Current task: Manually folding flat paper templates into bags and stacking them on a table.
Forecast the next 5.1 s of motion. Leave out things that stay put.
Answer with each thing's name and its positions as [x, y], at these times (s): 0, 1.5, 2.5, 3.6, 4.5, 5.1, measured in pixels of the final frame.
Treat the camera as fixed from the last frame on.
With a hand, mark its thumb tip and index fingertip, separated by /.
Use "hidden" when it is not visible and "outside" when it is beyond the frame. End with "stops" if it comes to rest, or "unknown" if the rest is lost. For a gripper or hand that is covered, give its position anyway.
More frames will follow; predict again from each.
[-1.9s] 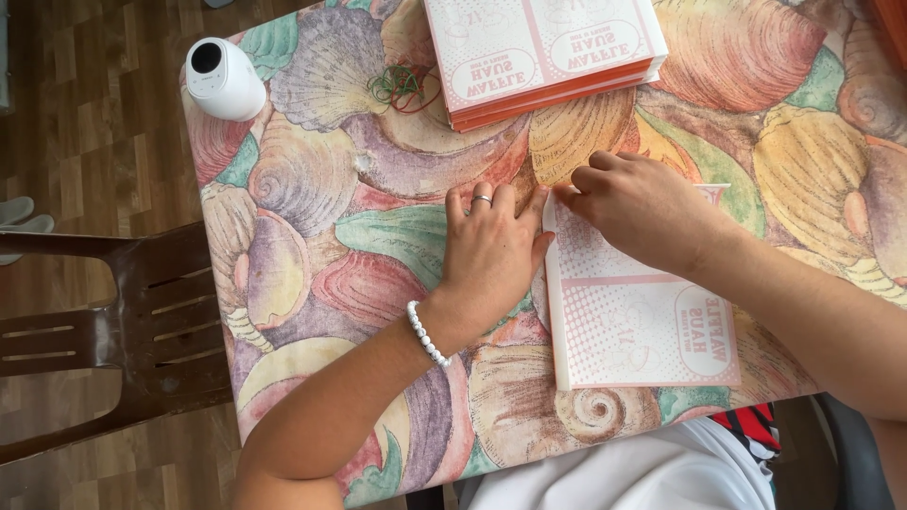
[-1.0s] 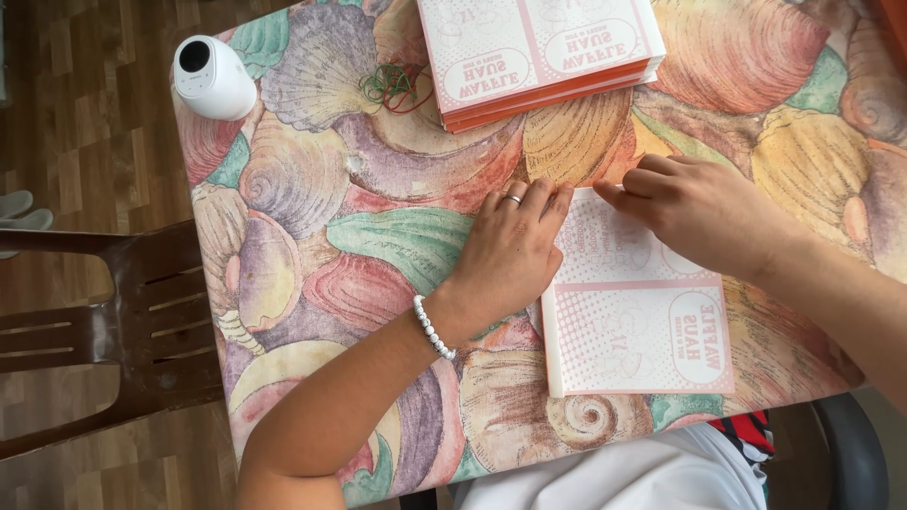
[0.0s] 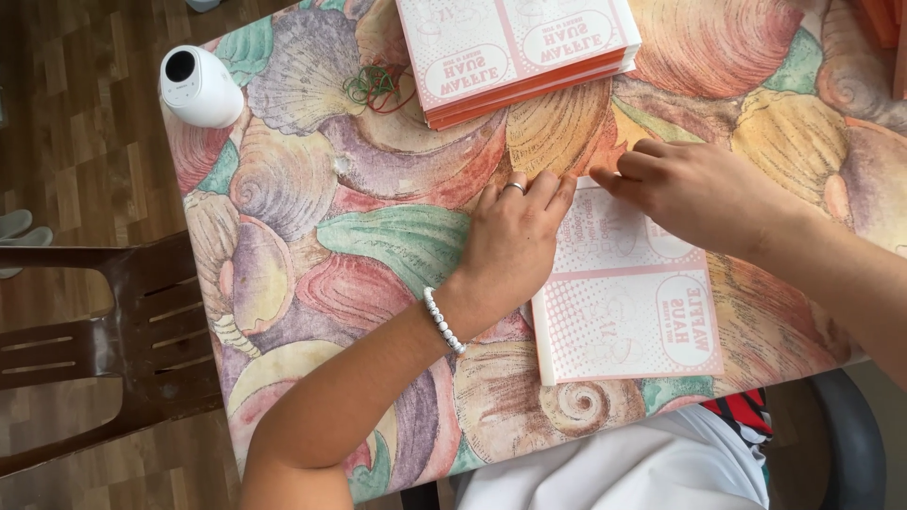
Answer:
Waffle Haus paper bag template: [625, 276] [625, 278] [620, 276] [644, 206] [663, 185] [605, 187]
left hand: [541, 217]/[572, 177] [571, 214]/[591, 187] [583, 209]/[618, 174] [590, 141]/[567, 126] [552, 148]/[570, 130] [567, 116]/[564, 102]
right hand: [646, 188]/[597, 173] [681, 187]/[640, 177] [692, 187]/[636, 174] [674, 189]/[658, 155] [718, 150]/[718, 132] [728, 233]/[712, 62]

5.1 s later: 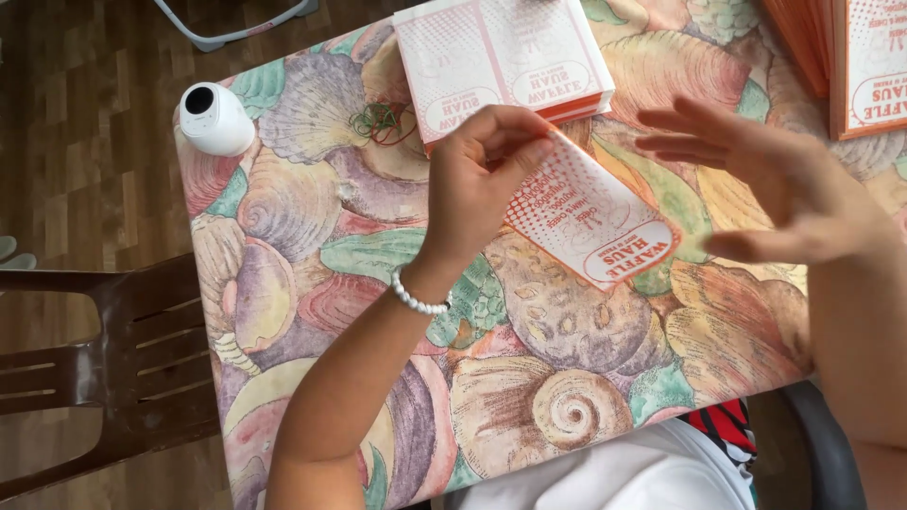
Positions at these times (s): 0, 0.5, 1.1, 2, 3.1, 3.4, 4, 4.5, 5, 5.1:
Waffle Haus paper bag template: [588, 210] [627, 203] [628, 201] [588, 212] [571, 245] [591, 221] [600, 203] [599, 218] [634, 229] [620, 220]
left hand: [555, 149]/[552, 137] [587, 199]/[565, 145] [576, 185]/[575, 167] [572, 181]/[571, 179] [559, 190]/[553, 191] [557, 182]/[552, 177] [552, 180]/[549, 171] [556, 181]/[550, 164] [567, 196]/[565, 190] [549, 187]/[548, 184]
right hand: [695, 249]/[671, 107] [620, 190]/[630, 128] [620, 193]/[636, 168] [620, 207]/[657, 192] [634, 285]/[640, 226] [676, 214]/[705, 130] [685, 183]/[707, 170] [697, 191]/[717, 174] [653, 128]/[674, 103] [622, 136]/[642, 106]

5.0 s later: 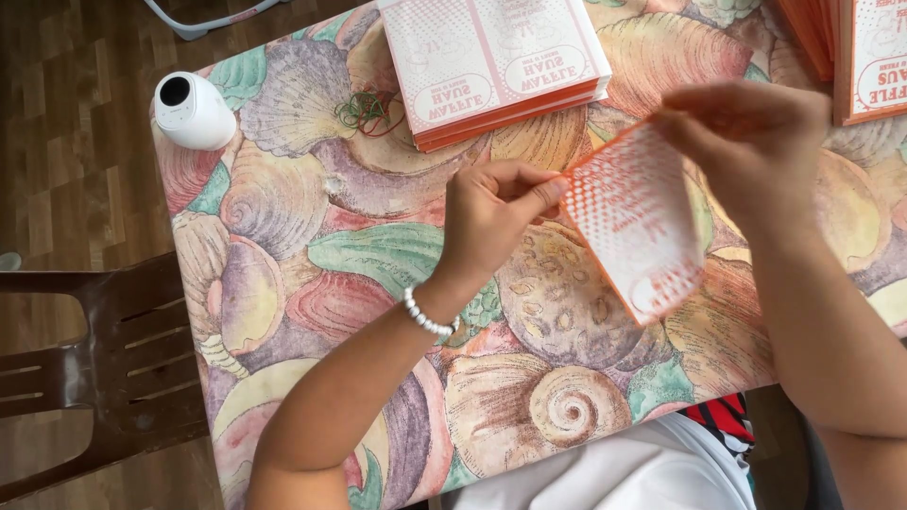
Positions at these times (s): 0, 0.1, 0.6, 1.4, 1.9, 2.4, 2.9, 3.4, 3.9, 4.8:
Waffle Haus paper bag template: [633, 220] [619, 211] [588, 182] [628, 225] [632, 225] [630, 224] [629, 221] [630, 218] [634, 220] [624, 219]
left hand: [563, 186]/[561, 180] [544, 177]/[543, 173] [527, 185]/[524, 180] [579, 253]/[578, 192] [580, 254]/[582, 195] [579, 265]/[578, 196] stops
right hand: [653, 113]/[675, 86] [620, 122]/[641, 89] [546, 224]/[554, 224] [608, 282]/[595, 275] [627, 272]/[614, 265] [682, 262]/[666, 256] [703, 262]/[681, 256] [703, 262]/[680, 254] [701, 262]/[683, 252] [728, 171]/[717, 185]

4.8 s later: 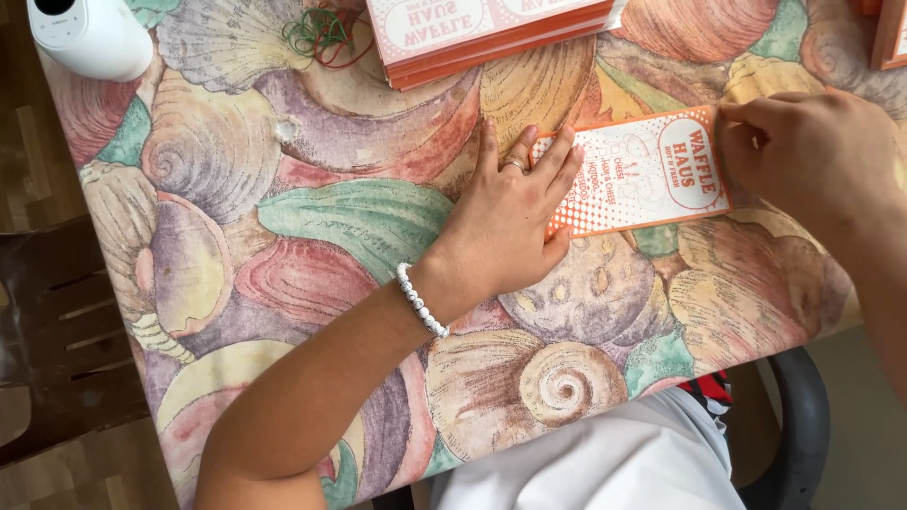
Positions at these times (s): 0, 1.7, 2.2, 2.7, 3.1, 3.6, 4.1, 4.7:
Waffle Haus paper bag template: [631, 173] outside outside stops
bunch of flat printed paper templates: [493, 9] [493, 9] [493, 9] [493, 9] outside outside outside outside
left hand: [575, 231]/[581, 147] [539, 141]/[513, 48] [433, 57]/[419, 3] [418, 20]/[412, 15] outside [408, 17]/[396, 22] [404, 6]/[392, 9] [405, 29]/[400, 31]
right hand: [750, 117]/[734, 134] outside outside [448, 22]/[450, 22] [447, 8]/[456, 1] outside [448, 12]/outside outside

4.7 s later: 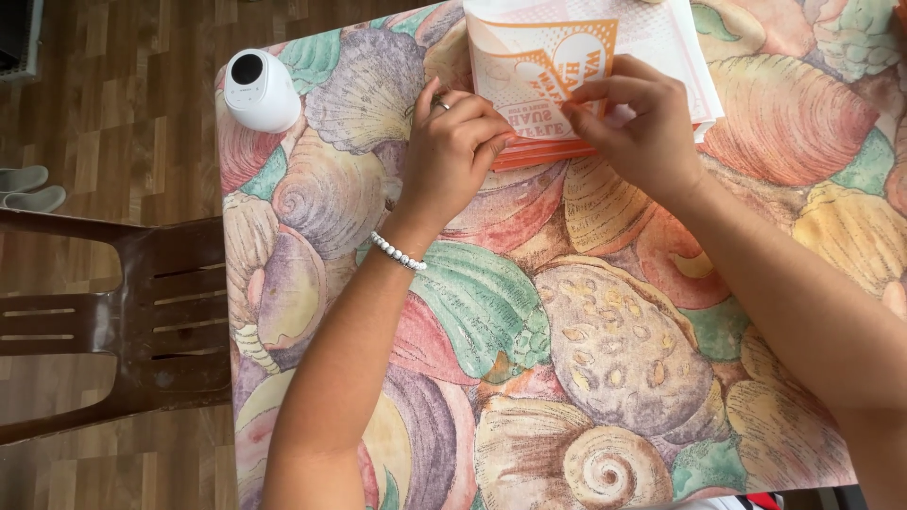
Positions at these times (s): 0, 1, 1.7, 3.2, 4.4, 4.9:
bunch of flat printed paper templates: [588, 50] [589, 58] [549, 104] [613, 150] [633, 162] [629, 160]
small cream bottle: hidden hidden [625, 20] outside stops
left hand: [514, 136]/[510, 136] [539, 150]/[547, 121] [441, 96]/[468, 92] [506, 191]/[509, 176] [512, 192]/[517, 197] [510, 190]/[515, 195]
right hand: [568, 103]/[573, 104] [567, 108]/[562, 66] [589, 81]/[598, 53] [696, 196]/[746, 117] [706, 188]/[718, 165] [721, 185]/[843, 109]

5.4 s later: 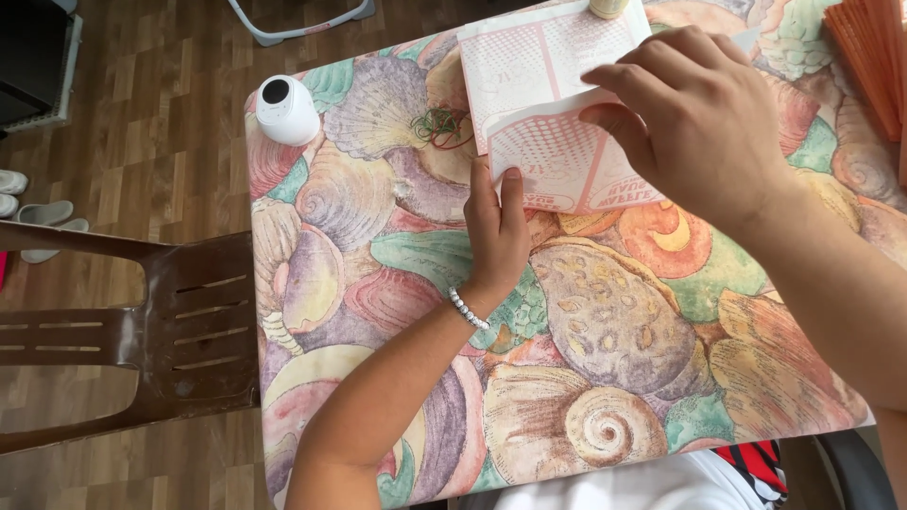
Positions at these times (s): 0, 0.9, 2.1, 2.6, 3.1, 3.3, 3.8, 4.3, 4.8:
bunch of flat printed paper templates: [595, 153] [627, 308] [626, 307] [616, 244] [619, 173] [616, 178] [615, 172] [610, 177] [643, 226]
left hand: [511, 171]/[509, 144] [534, 235]/[540, 218] [535, 234]/[543, 231] [542, 212]/[548, 221] [518, 180]/[519, 176] [509, 183]/[511, 192] [506, 191]/[513, 205] [503, 191]/[509, 211] [529, 244]/[526, 272]
right hand: [577, 108]/[598, 81] [596, 231]/[590, 233] [644, 230]/[593, 228] [656, 181]/[676, 148] [695, 171]/[715, 140] [686, 190]/[704, 129] [679, 182]/[694, 158] [659, 177]/[717, 69] [641, 168]/[639, 179]

